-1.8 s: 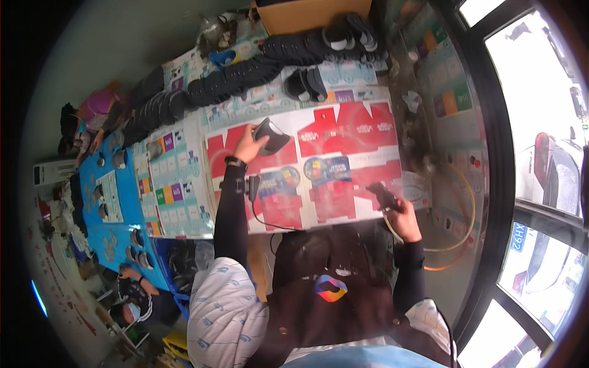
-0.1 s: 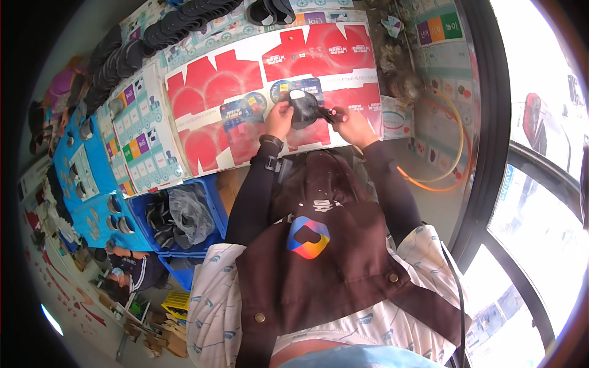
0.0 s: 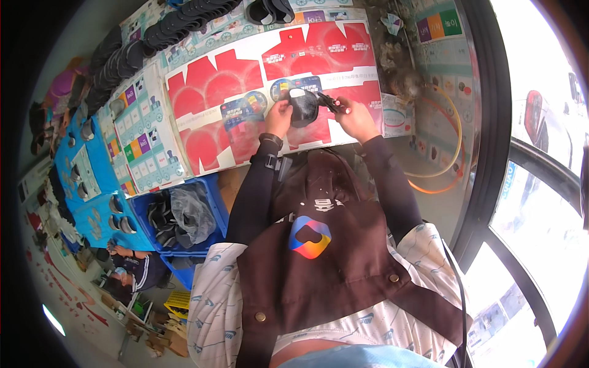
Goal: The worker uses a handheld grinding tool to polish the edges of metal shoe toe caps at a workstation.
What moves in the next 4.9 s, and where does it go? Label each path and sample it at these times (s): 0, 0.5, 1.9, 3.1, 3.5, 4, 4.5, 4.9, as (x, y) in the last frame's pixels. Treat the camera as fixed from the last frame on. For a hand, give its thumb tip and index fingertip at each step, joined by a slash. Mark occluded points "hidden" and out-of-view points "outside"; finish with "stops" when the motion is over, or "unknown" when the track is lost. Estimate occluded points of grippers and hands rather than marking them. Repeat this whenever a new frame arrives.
black handheld spray gun with hoses: (331, 104) (333, 114) (333, 115) (321, 104) (320, 110) (326, 111) (334, 109) (357, 99)
dark metal toe cap: (304, 107) (303, 106) (305, 107) (304, 106) (304, 106) (304, 106) (303, 106) (290, 108)
left hand: (290, 106)/(286, 101) (289, 107)/(287, 103) (294, 106)/(290, 104) (250, 114)/(250, 113) (254, 113)/(254, 112) (257, 114)/(257, 112) (277, 108)/(275, 110) (278, 106)/(275, 106)
right hand: (337, 107)/(336, 108) (341, 115)/(339, 113) (342, 119)/(340, 116) (327, 113)/(322, 107) (327, 120)/(321, 113) (333, 119)/(329, 112) (337, 112)/(330, 104) (359, 111)/(353, 98)

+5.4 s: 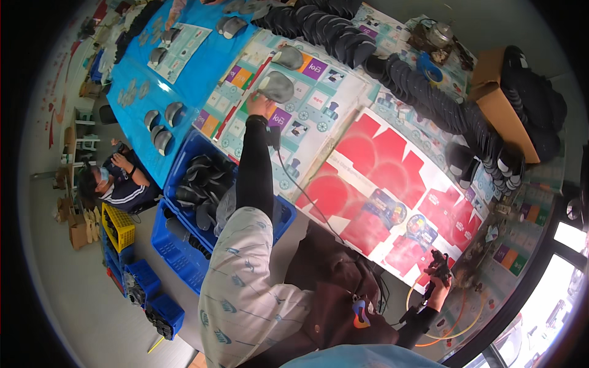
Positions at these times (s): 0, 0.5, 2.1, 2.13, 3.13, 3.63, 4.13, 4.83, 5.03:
black handheld spray gun with hoses: (439, 268) (436, 266) (429, 269) (429, 268) (419, 268) (396, 251) (396, 245) (399, 242) (398, 249)
dark metal toe cap: (277, 87) (277, 77) stops
dark metal toe cap: hidden hidden (342, 120) (342, 121) (345, 225) (376, 228) (376, 228) (379, 231) (380, 232)
left hand: (266, 93)/(258, 90) (260, 87)/(263, 85) (321, 118)/(320, 117) (326, 120)/(323, 120) (332, 199)/(333, 189) (363, 218)/(361, 205) (363, 212)/(360, 206) (366, 215)/(363, 209) (367, 215)/(364, 210)
right hand: (435, 280)/(436, 269) (430, 276)/(433, 266) (422, 282)/(426, 270) (422, 280)/(427, 268) (414, 282)/(422, 263) (395, 264)/(398, 251) (400, 254)/(399, 249) stops

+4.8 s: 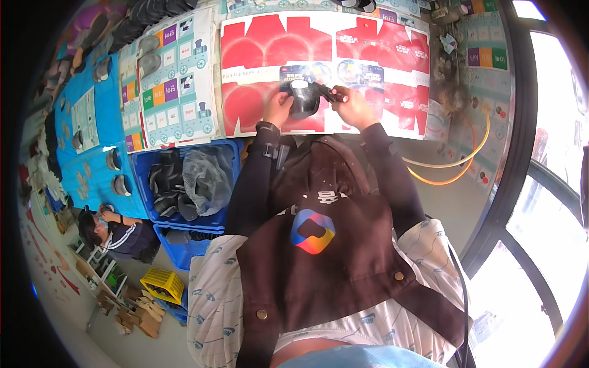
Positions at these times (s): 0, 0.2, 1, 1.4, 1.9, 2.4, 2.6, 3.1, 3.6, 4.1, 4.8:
black handheld spray gun with hoses: (329, 94) (335, 101) (333, 99) (329, 110) (336, 98) (331, 104) (328, 101) (325, 91) (320, 95) (321, 103) (364, 93)
left hand: (292, 97)/(289, 95) (293, 97)/(290, 95) (290, 96)/(288, 95) (292, 96)/(289, 95) (295, 96)/(290, 96) (295, 96)/(286, 94) (289, 95)/(280, 91) (252, 103)/(250, 102) (256, 103)/(256, 102) (261, 100)/(260, 101) (292, 100)/(286, 102)
right hand: (335, 96)/(336, 100) (341, 101)/(340, 105) (336, 105)/(334, 104) (334, 111)/(331, 109) (344, 101)/(341, 99) (333, 117)/(329, 108) (331, 110)/(329, 102) (332, 99)/(326, 92) (330, 104)/(322, 95) (333, 106)/(326, 105) (363, 105)/(363, 97)

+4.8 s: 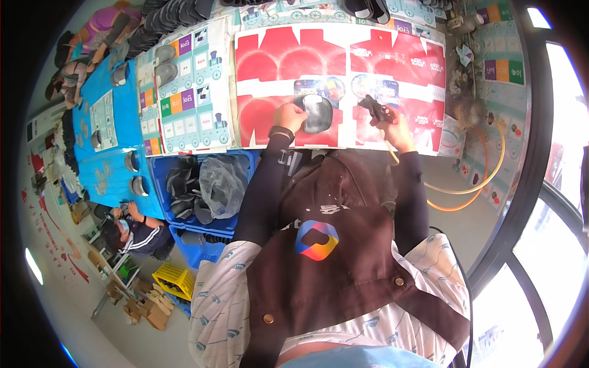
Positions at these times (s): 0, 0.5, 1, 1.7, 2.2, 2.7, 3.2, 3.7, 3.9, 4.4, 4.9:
black handheld spray gun with hoses: (377, 109) (391, 107) (399, 119) (402, 111) (378, 101) (386, 117) (377, 119) (377, 125) (380, 125) (399, 133) (392, 126)
dark metal toe cap: (316, 113) (314, 112) (319, 114) (178, 103) (170, 97) stops
dark metal toe cap: hidden hidden hidden outside outside outside (245, 88) (258, 118) (268, 125) (287, 125) (349, 117)
left hand: (306, 114)/(300, 115) (288, 102)/(289, 109) (325, 106)/(319, 108) (165, 113)/(171, 108) (162, 102)/(161, 108) (246, 0)/outside (231, 78)/(233, 81) (255, 126)/(253, 115) (268, 133)/(267, 127) (279, 130)/(269, 126) (337, 120)/(331, 110)
right hand: (376, 122)/(376, 113) (388, 121)/(387, 111) (399, 135)/(395, 120) (403, 123)/(397, 112) (380, 115)/(374, 101) (385, 133)/(382, 116) (378, 136)/(378, 118) (379, 142)/(372, 124) (385, 142)/(377, 126) (401, 150)/(396, 131) (391, 137)/(393, 124)

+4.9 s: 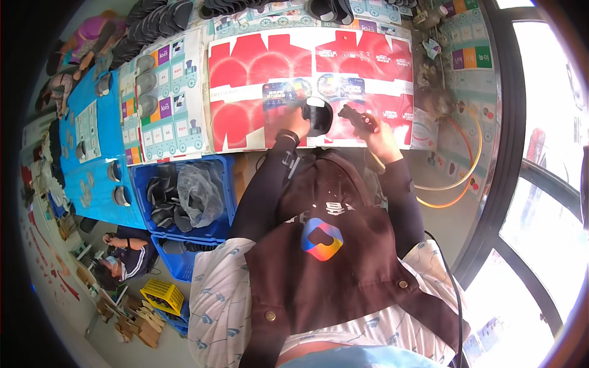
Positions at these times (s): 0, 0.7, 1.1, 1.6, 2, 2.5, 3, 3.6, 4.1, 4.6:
black handheld spray gun with hoses: (357, 120) (343, 117) (339, 117) (344, 114) (339, 122) (341, 129) (340, 130) (335, 111) (333, 113) (330, 118)
left hand: (306, 120)/(300, 112) (302, 110)/(298, 108) (303, 112)/(300, 107) (303, 110)/(300, 107) (301, 110)/(298, 106) (304, 108)/(301, 107) (310, 111)/(301, 106) (280, 110)/(279, 109) (269, 110)/(270, 107) (272, 111)/(272, 109)
right hand: (357, 130)/(358, 118) (345, 117)/(345, 115) (344, 117)/(343, 117) (345, 115)/(344, 118) (342, 121)/(341, 119) (345, 134)/(342, 131) (345, 135)/(343, 132) (341, 117)/(338, 115) (337, 123)/(332, 121) (337, 127)/(332, 122)

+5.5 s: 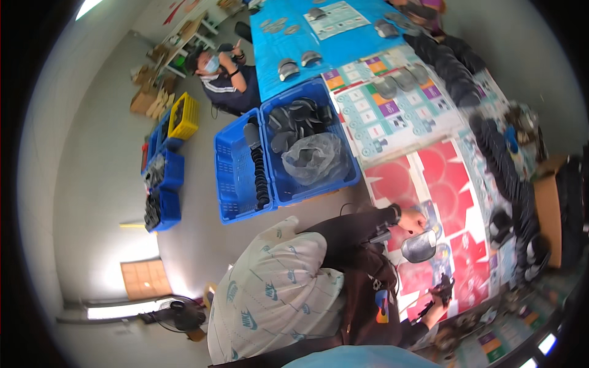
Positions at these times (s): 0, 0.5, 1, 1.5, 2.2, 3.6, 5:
black handheld spray gun with hoses: (444, 290) (453, 245) (454, 234) (453, 238) (448, 247) (436, 261) (443, 308)
dark metal toe cap: (419, 247) (366, 120) (360, 105) (361, 100) (373, 98) (382, 98) (382, 98)
dark metal toe cap: (477, 121) (477, 121) (477, 121) (477, 121) (477, 121) (477, 121) (455, 216)
left hand: (421, 233)/(416, 230) (356, 120)/(360, 118) (350, 105)/(351, 105) (348, 101)/(349, 100) (362, 99)/(365, 95) (409, 340)/(386, 334) (457, 217)/(458, 212)
right hand: (436, 295)/(438, 288) (446, 256)/(444, 250) (445, 242)/(445, 237) (447, 243)/(448, 238) (441, 256)/(441, 250) (428, 272)/(435, 263) (433, 312)/(438, 304)

